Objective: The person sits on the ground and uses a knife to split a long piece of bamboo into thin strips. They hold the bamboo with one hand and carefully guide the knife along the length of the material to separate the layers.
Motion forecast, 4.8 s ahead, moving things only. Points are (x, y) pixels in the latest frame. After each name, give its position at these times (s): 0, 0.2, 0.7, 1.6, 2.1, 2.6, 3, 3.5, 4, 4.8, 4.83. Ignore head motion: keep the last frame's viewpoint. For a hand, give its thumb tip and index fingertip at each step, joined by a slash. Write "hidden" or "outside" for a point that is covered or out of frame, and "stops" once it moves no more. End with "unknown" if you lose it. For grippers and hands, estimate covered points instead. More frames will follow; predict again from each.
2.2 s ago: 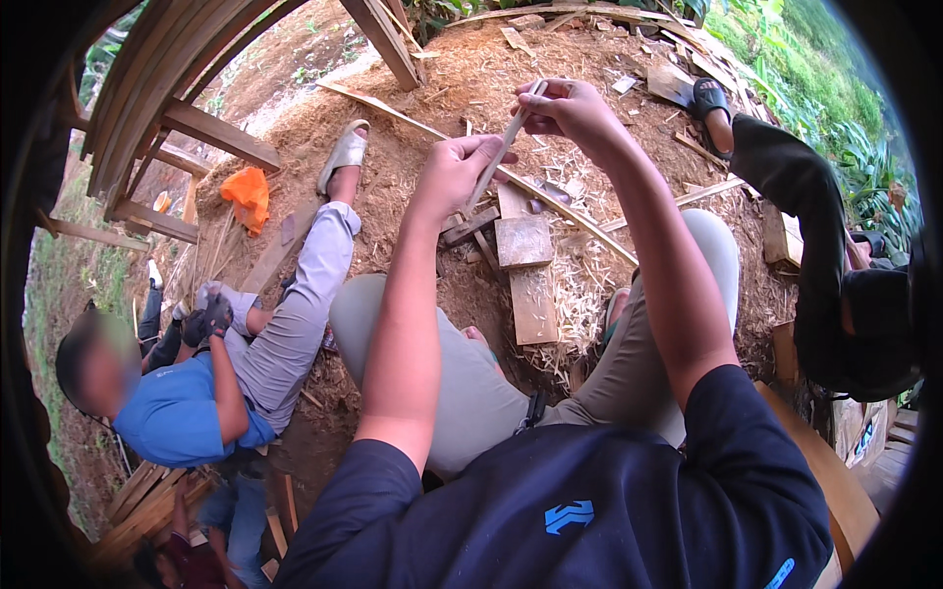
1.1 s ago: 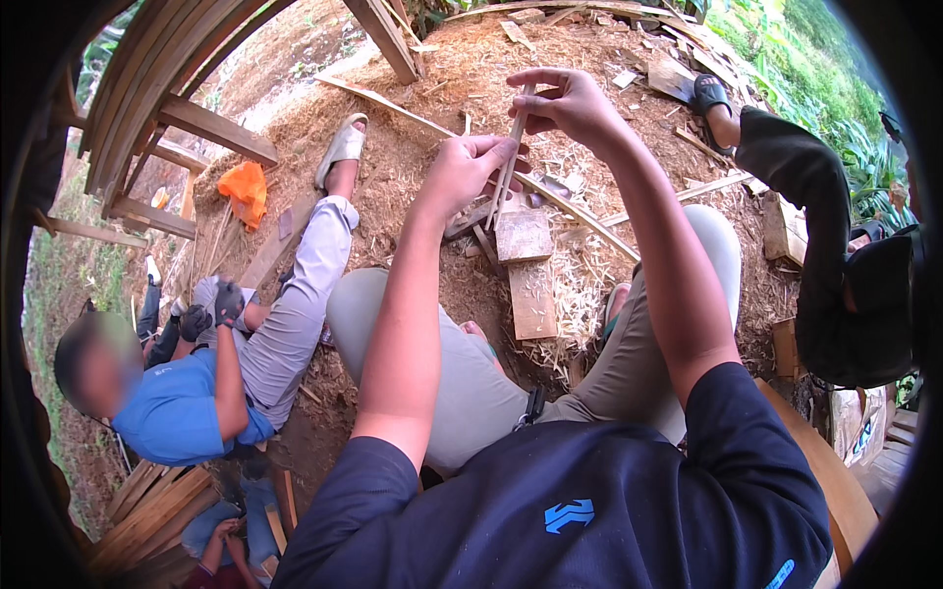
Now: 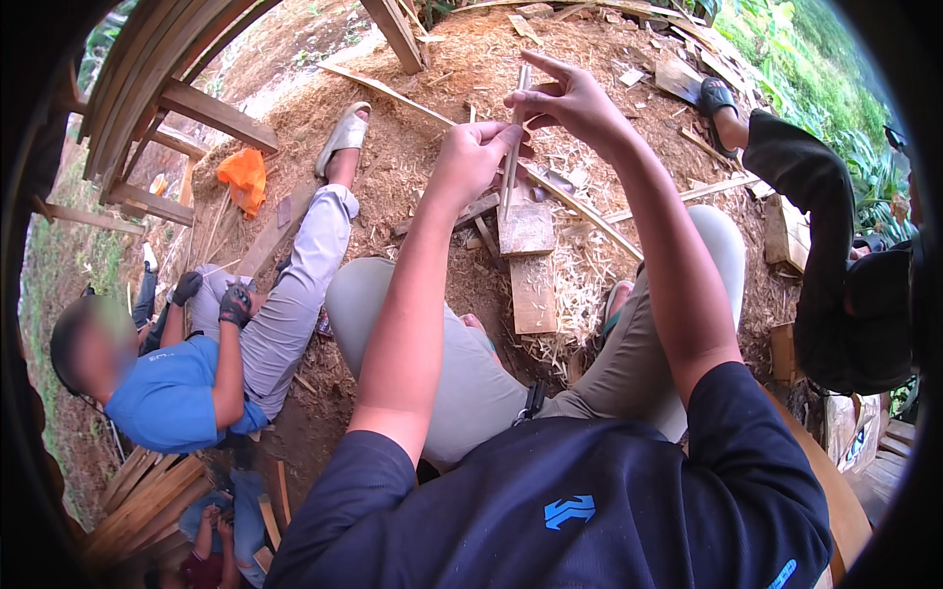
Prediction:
pair of thin bamboo chopsticks: (514, 143) (498, 131) (483, 119) (516, 136) (521, 137) (532, 132) (552, 97) (551, 112) (553, 173) (567, 207) (566, 207)
left hand: (519, 127)/(525, 138) (498, 114)/(507, 120) (481, 107)/(489, 105) (518, 124)/(527, 133) (525, 136)/(533, 138) (530, 134)/(545, 145) (541, 119)/(552, 144) (534, 127)/(537, 132) (383, 116)/(385, 112) (345, 128)/(350, 130) (346, 127)/(350, 130)
right hand: (517, 96)/(519, 67) (509, 115)/(505, 92) (491, 130)/(488, 122) (506, 101)/(508, 102) (510, 99)/(511, 101) (523, 95)/(523, 99) (544, 77)/(545, 85) (542, 109)/(537, 116) (542, 176)/(543, 174) (558, 212)/(557, 205) (558, 212)/(556, 205)

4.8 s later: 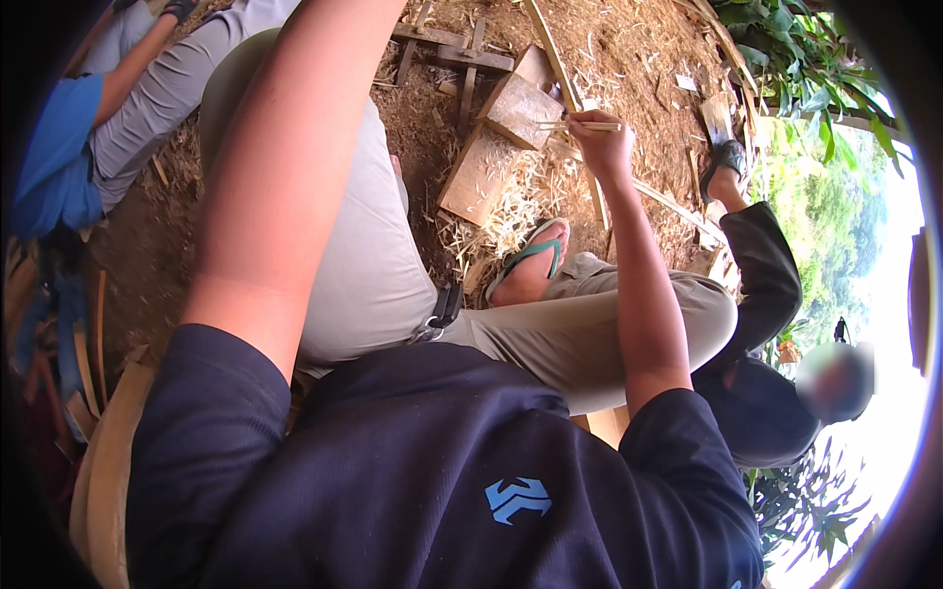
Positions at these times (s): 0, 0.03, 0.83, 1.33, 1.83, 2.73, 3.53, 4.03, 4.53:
pair of thin bamboo chopsticks: (581, 125) (579, 124) (581, 117) (591, 115) (580, 116) (583, 118) (585, 125) (597, 119) (631, 97)
right hand: (569, 121)/(571, 115) (569, 121)/(571, 115) (571, 110)/(571, 107) (583, 107)/(582, 103) (565, 114)/(564, 107) (570, 114)/(566, 104) (569, 121)/(566, 113) (578, 112)/(579, 107) (620, 82)/(619, 78)

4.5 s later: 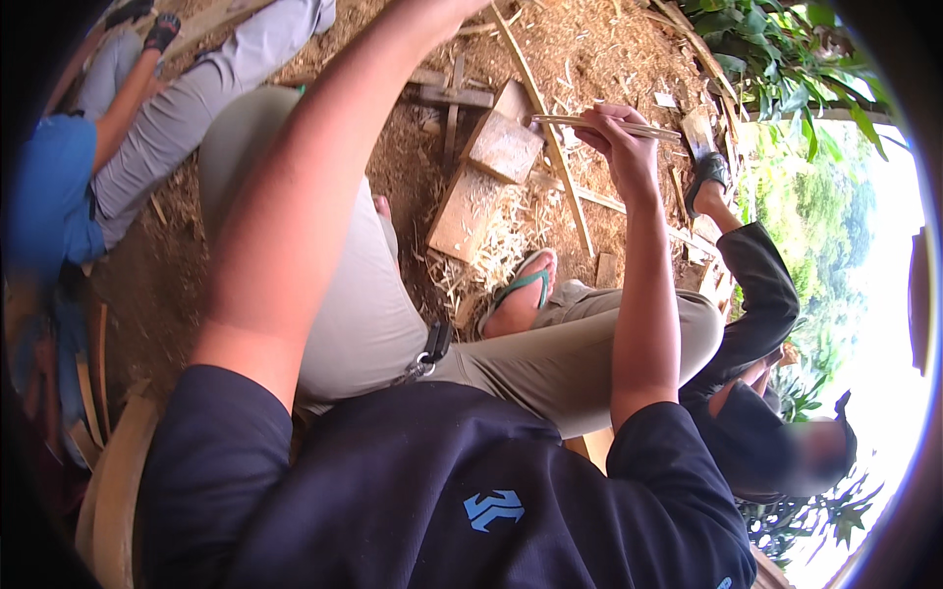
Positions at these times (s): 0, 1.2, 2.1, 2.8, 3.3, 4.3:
pair of thin bamboo chopsticks: (607, 127) (678, 133) (670, 139) (566, 150) (568, 154) (609, 142)
left hand: outside (611, 114)/(606, 114) (610, 123)/(606, 125) (577, 25)/(566, 34) (581, 27)/(573, 36) (578, 18)/(571, 36)
right hand: (596, 112)/(595, 108) (664, 121)/(658, 113) (661, 125)/(653, 109) (552, 148)/(547, 143) (555, 153)/(552, 148) (600, 138)/(595, 129)

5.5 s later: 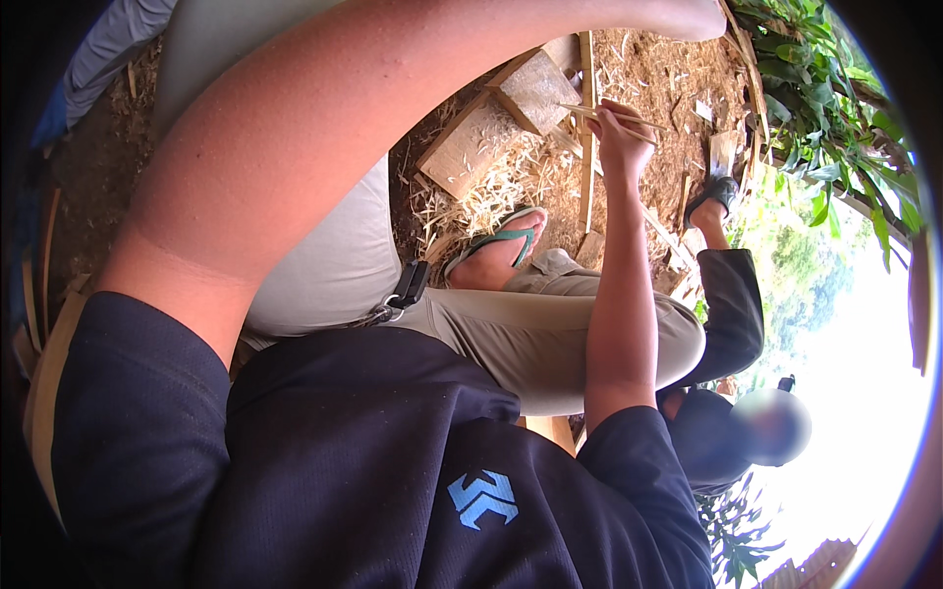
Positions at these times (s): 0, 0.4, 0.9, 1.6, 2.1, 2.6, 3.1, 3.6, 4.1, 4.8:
pair of thin bamboo chopsticks: (607, 119) (617, 112) (611, 109) (605, 109) (612, 110) (598, 100) (614, 108) (692, 120) (602, 108) (517, 137)
left hand: (706, 13)/(694, 24) outside/(691, 7) outside/(689, 9) outside/(681, 7) outside/(678, 12) outside/(672, 5) outside/(692, 9) outside/(688, 2) outside/(684, 4) (704, 5)/(686, 5)
right hand: (603, 109)/(602, 101) (611, 101)/(611, 94) (601, 98)/(600, 90) (598, 98)/(598, 91) (602, 98)/(602, 91) (591, 92)/(591, 84) (607, 97)/(609, 92) (677, 103)/(678, 97) (585, 97)/(581, 87) (504, 137)/(498, 133)

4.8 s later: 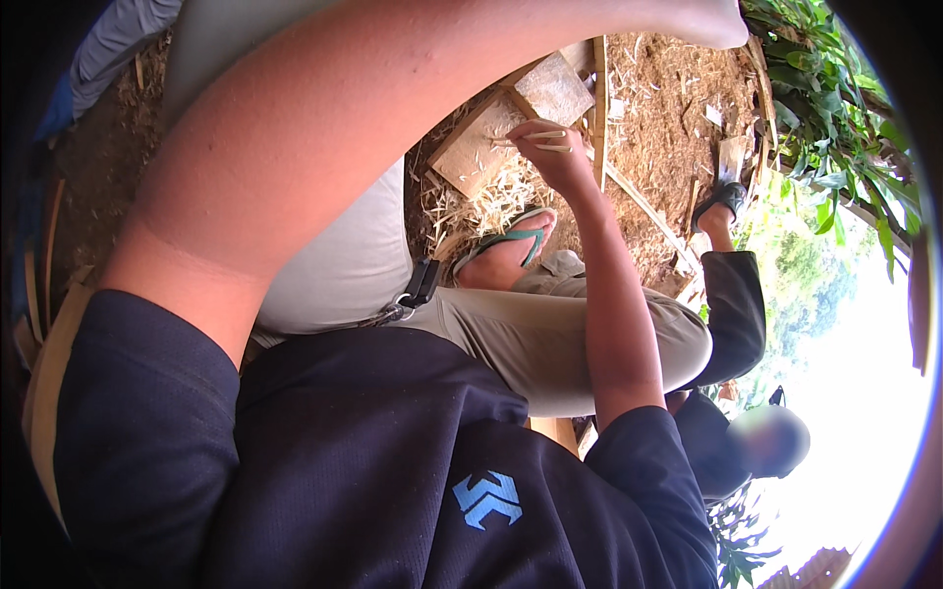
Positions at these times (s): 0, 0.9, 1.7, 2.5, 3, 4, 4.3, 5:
pair of thin bamboo chopsticks: (533, 140) (537, 134) (709, 135) (533, 134) (526, 135) (539, 126) (573, 104) (574, 116)
left hand: (725, 19)/(707, 18) (722, 10)/(701, 23) (722, 7)/(708, 11) (725, 14)/(701, 9) (723, 14)/(702, 7) (725, 12)/(701, 17) (726, 8)/(700, 18) (721, 2)/(699, 0)
right hand: (521, 139)/(515, 135) (523, 131)/(520, 129) (703, 119)/(703, 115) (517, 129)/(514, 123) (513, 133)/(507, 126) (521, 123)/(519, 116) (553, 94)/(549, 87) (551, 111)/(547, 102)

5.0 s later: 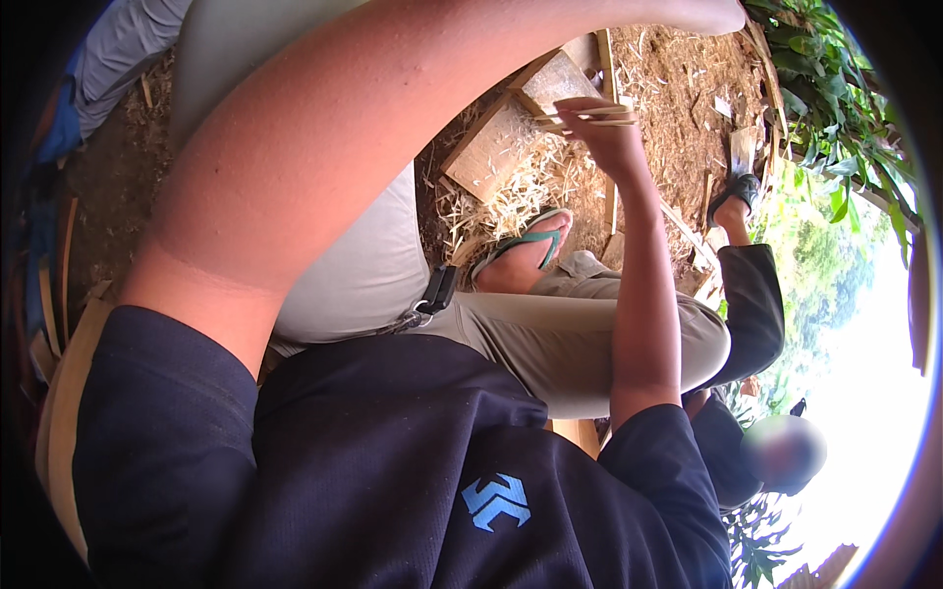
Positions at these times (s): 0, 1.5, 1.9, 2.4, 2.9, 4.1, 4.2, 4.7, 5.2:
pair of thin bamboo chopsticks: (586, 118) (586, 125) (688, 126) (561, 131) (575, 130) (565, 100) (562, 107) stops
left hand: outside (722, 8)/(714, 18) outside outside outside outside outside outside outside
right hand: (564, 113)/(559, 105) (570, 115)/(566, 111) (688, 116)/(687, 110) (552, 131)/(544, 125) (558, 126)/(553, 119) (549, 98)/(540, 88) (543, 109)/(535, 98) (536, 114)/(531, 106) (545, 106)/(547, 103)

